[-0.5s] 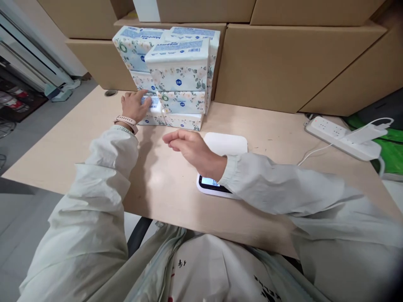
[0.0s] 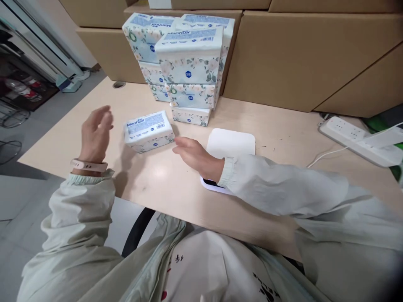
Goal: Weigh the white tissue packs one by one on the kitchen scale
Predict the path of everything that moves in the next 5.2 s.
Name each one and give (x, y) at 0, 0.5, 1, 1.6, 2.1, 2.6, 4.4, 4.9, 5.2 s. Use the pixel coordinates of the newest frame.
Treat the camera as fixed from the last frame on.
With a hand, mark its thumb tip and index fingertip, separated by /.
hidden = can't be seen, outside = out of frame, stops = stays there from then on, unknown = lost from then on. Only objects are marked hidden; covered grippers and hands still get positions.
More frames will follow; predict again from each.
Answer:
white floral tissue pack: (190, 55) (190, 55) (190, 55) (190, 55) (190, 55) (190, 55) (244, 108) (242, 141) (242, 141)
white floral tissue pack: (149, 132) (168, 131) (237, 142) (314, 117) stops

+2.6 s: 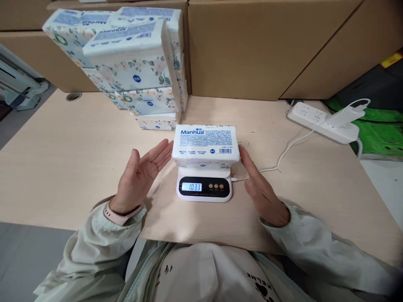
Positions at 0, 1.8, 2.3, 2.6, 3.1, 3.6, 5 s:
white floral tissue pack: (129, 55) (198, 113) (210, 144) stops
right hand: (241, 179)/(242, 146) (232, 138)/(228, 92) (247, 166)/(248, 136) (266, 166)/(255, 142) (256, 167)/(246, 147) stops

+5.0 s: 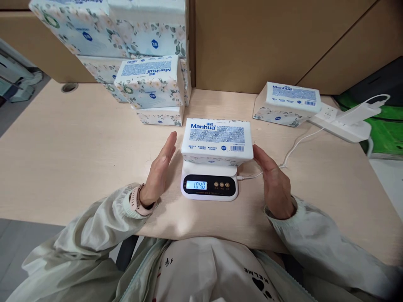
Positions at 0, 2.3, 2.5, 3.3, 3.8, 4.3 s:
white floral tissue pack: (150, 81) hidden (202, 110) (213, 142) stops

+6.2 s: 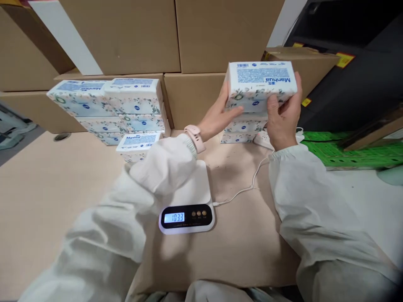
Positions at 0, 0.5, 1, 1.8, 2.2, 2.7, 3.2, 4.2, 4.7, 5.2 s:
white floral tissue pack: (261, 86) (255, 97) stops
white floral tissue pack: (137, 146) (137, 146) (141, 147) (186, 173) (186, 173) (186, 173) (186, 173) (194, 167) (241, 150) (237, 150)
left hand: (239, 99)/(245, 87) (143, 123)/(144, 129) (107, 143)/(133, 144) (140, 189)/(151, 171) (130, 189)/(141, 175) (129, 188)/(143, 176) (129, 187)/(144, 176) (163, 171)/(179, 165) (229, 138)/(226, 143) (89, 97)/(109, 102)
right hand: (271, 95)/(290, 69) (276, 106)/(263, 109) (145, 135)/(149, 130) (232, 183)/(225, 164) (246, 183)/(238, 169) (242, 184)/(231, 176) (240, 187)/(225, 180) (210, 186)/(217, 156) (252, 151)/(264, 142) (191, 132)/(187, 129)

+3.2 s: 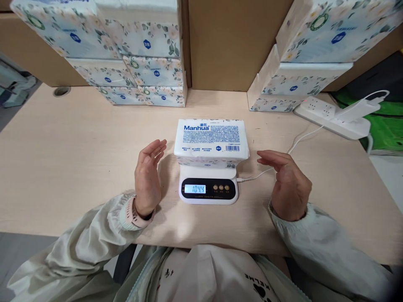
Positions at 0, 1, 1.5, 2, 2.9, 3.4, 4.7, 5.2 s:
white floral tissue pack: (211, 143) (224, 136) (279, 119) (287, 118) stops
white floral tissue pack: (140, 27) (140, 27) (140, 27) (140, 27) (151, 27) (190, 96) (208, 142) (208, 142)
left hand: (146, 154)/(160, 143) (190, 138)/(206, 132) (273, 99)/(263, 108) (70, 13)/(102, 29) unknown
right hand: (282, 166)/(262, 155) (243, 161)/(256, 124) (296, 121)/(315, 111) (226, 85)/(220, 80) (173, 35)/(173, 18) (223, 142)/(232, 85) (282, 174)/(274, 144) (283, 174)/(264, 149)

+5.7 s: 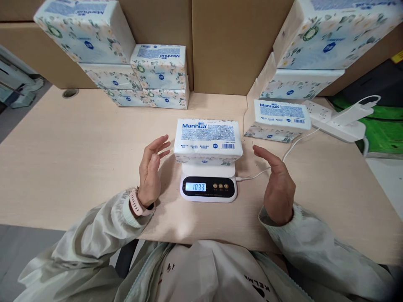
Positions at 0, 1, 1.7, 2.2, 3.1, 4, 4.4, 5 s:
white floral tissue pack: (208, 141) (208, 141) (208, 141) (279, 99) (312, 99) stops
white floral tissue pack: (159, 65) (159, 65) (159, 65) (159, 65) (159, 65) (179, 74) (213, 138) (214, 139)
left hand: (155, 154)/(164, 138) (156, 154)/(164, 138) (148, 149)/(162, 155) (236, 108)/(254, 104) (120, 86)/(127, 78) (137, 84)/(161, 84) (178, 166)/(187, 139) (157, 152)/(167, 147)
right hand: (278, 173)/(260, 149) (272, 172)/(256, 150) (245, 169)/(244, 141) (284, 136)/(329, 88) (261, 130)/(266, 104) unknown

